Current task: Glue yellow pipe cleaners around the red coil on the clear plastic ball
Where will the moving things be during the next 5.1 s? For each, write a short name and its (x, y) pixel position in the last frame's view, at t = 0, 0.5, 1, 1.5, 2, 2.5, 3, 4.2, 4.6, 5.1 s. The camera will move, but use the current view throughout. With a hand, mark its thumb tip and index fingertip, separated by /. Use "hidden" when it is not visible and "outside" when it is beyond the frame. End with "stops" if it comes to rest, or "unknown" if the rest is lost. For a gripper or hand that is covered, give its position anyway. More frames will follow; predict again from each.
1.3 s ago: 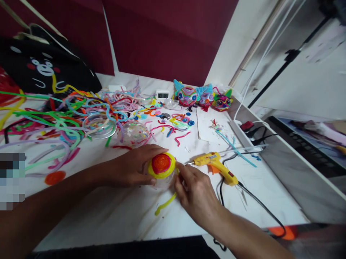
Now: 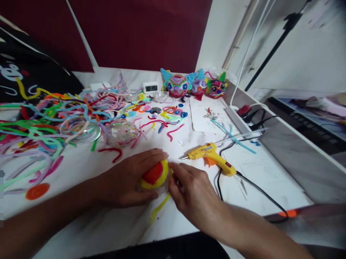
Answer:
clear plastic ball with red coil: (155, 175) (157, 176) (157, 177) (156, 176) (148, 166) (148, 169) (149, 169) (148, 167) (149, 170) (148, 170)
yellow pipe cleaner: (165, 199) (175, 187) (176, 185) (176, 183) (169, 182) (170, 183) (171, 184) (171, 183) (172, 186) (173, 187)
yellow hot glue gun: (210, 155) (210, 155) (210, 153) (213, 144) (217, 133) (213, 157) (209, 162) (210, 166) (210, 167) (210, 169)
left hand: (154, 191)/(167, 159) (156, 189)/(166, 158) (157, 206)/(166, 158) (156, 194)/(164, 155) (155, 184)/(149, 142) (155, 184)/(151, 144) (155, 183)/(153, 145) stops
right hand: (173, 175)/(164, 174) (181, 171)/(173, 168) (216, 165)/(218, 162) (217, 158)/(219, 156) (209, 153)/(218, 141) (200, 167)/(196, 162) (200, 171)/(194, 163) unknown

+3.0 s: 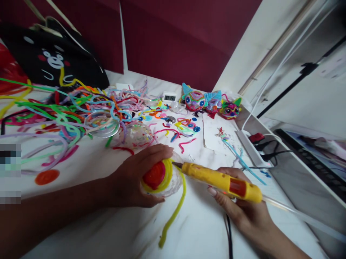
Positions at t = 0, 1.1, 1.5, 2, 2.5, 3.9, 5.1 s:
yellow hot glue gun: (224, 183) (225, 188) (225, 190) (226, 193) (229, 200) (229, 203) (228, 213)

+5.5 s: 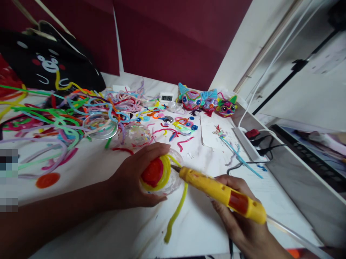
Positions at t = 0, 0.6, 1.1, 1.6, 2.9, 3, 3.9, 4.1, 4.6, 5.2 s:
clear plastic ball with red coil: (161, 173) (160, 172) (160, 169) (162, 171) (161, 171) (160, 170) (160, 168) stops
yellow pipe cleaner: (183, 197) (182, 198) (183, 184) (185, 186) (183, 190) (183, 191) (168, 199) (164, 194) (160, 189) (158, 185)
yellow hot glue gun: (225, 195) (227, 205) (229, 171) (212, 172) (215, 175) stops
left hand: (163, 190)/(168, 149) (162, 188)/(167, 149) (162, 184)/(166, 146) (164, 187)/(169, 151) (160, 183)/(168, 150) (161, 182)/(168, 150) (162, 175)/(166, 151) (163, 173)/(166, 149) (161, 174)/(164, 149) (165, 179)/(163, 151)
right hand: (212, 198)/(212, 185) (213, 204)/(210, 199) (216, 177)/(225, 179) (213, 172)/(214, 169) (178, 176)/(180, 169) (178, 177)/(175, 168) (172, 177)/(165, 168) (169, 176)/(164, 166) (167, 177)/(162, 165) (164, 181)/(160, 166)

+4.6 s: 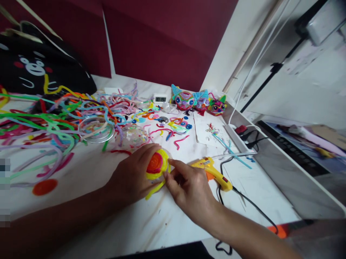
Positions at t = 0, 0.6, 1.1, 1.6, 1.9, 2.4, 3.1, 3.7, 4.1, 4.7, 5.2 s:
clear plastic ball with red coil: (157, 165) (157, 166) (158, 166) (155, 168) (155, 168) (157, 170) (159, 172) (158, 166) (157, 166) (157, 169) (157, 170)
yellow pipe cleaner: (161, 185) (158, 182) (157, 181) (156, 182) (158, 183) (163, 184) (173, 172) (173, 172) (174, 173) (176, 178) (178, 180)
yellow hot glue gun: (210, 168) (210, 168) (210, 168) (210, 168) (210, 168) (210, 168) (210, 168) (206, 167) (209, 165) (214, 153) (222, 164)
left hand: (161, 172)/(162, 148) (165, 176)/(161, 150) (162, 180)/(162, 152) (148, 182)/(163, 159) (154, 181)/(164, 160) (154, 184)/(165, 157) (152, 186)/(167, 158) (159, 180)/(166, 148) (160, 177)/(164, 146) (161, 179)/(164, 147) (162, 180)/(165, 147)
right hand: (167, 173)/(161, 163) (164, 178)/(159, 164) (162, 180)/(159, 169) (164, 180)/(160, 166) (165, 180)/(161, 165) (168, 181)/(162, 163) (181, 174)/(174, 157) (212, 178)/(209, 175) (213, 177)/(213, 176) (214, 169)/(212, 161) (210, 177)/(217, 166)

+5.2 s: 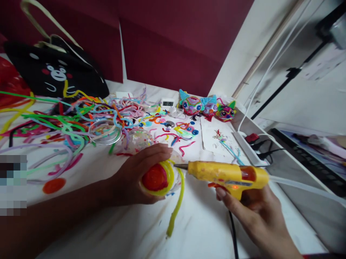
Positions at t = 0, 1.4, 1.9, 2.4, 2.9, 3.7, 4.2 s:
clear plastic ball with red coil: (161, 177) (162, 176) (162, 176) (161, 175) (161, 171) stops
yellow pipe cleaner: (182, 190) (185, 192) (184, 191) (184, 189) (181, 186) (184, 185) (181, 183)
yellow hot glue gun: (231, 176) (225, 190) (227, 192) (222, 188) (225, 194) (218, 181) (220, 182)
right hand: (216, 190)/(225, 179) (216, 202)/(220, 184) (217, 203)/(223, 185) (211, 200)/(215, 183) (217, 202)/(218, 190) (213, 192)/(213, 180) (214, 193)/(216, 180)

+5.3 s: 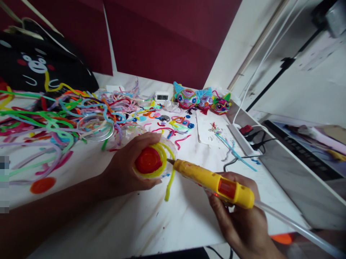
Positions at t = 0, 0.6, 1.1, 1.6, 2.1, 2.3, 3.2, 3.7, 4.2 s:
yellow pipe cleaner: (172, 174) (176, 170) (177, 165) (176, 166) (176, 165) (176, 165) (169, 170) (166, 170) (165, 169)
yellow hot glue gun: (216, 184) (215, 179) (234, 163) (210, 169) stops
left hand: (158, 174)/(160, 139) (157, 174)/(159, 140) (157, 175)/(160, 142) (156, 175)/(159, 142) (158, 175)/(163, 145) stops
right hand: (208, 194)/(213, 179) (209, 187)/(211, 175) (216, 176)/(228, 166) (208, 176)/(212, 172) (176, 185)/(169, 169) (181, 189)/(170, 172) (175, 189)/(164, 176) (171, 188)/(163, 177) (174, 183)/(165, 176)

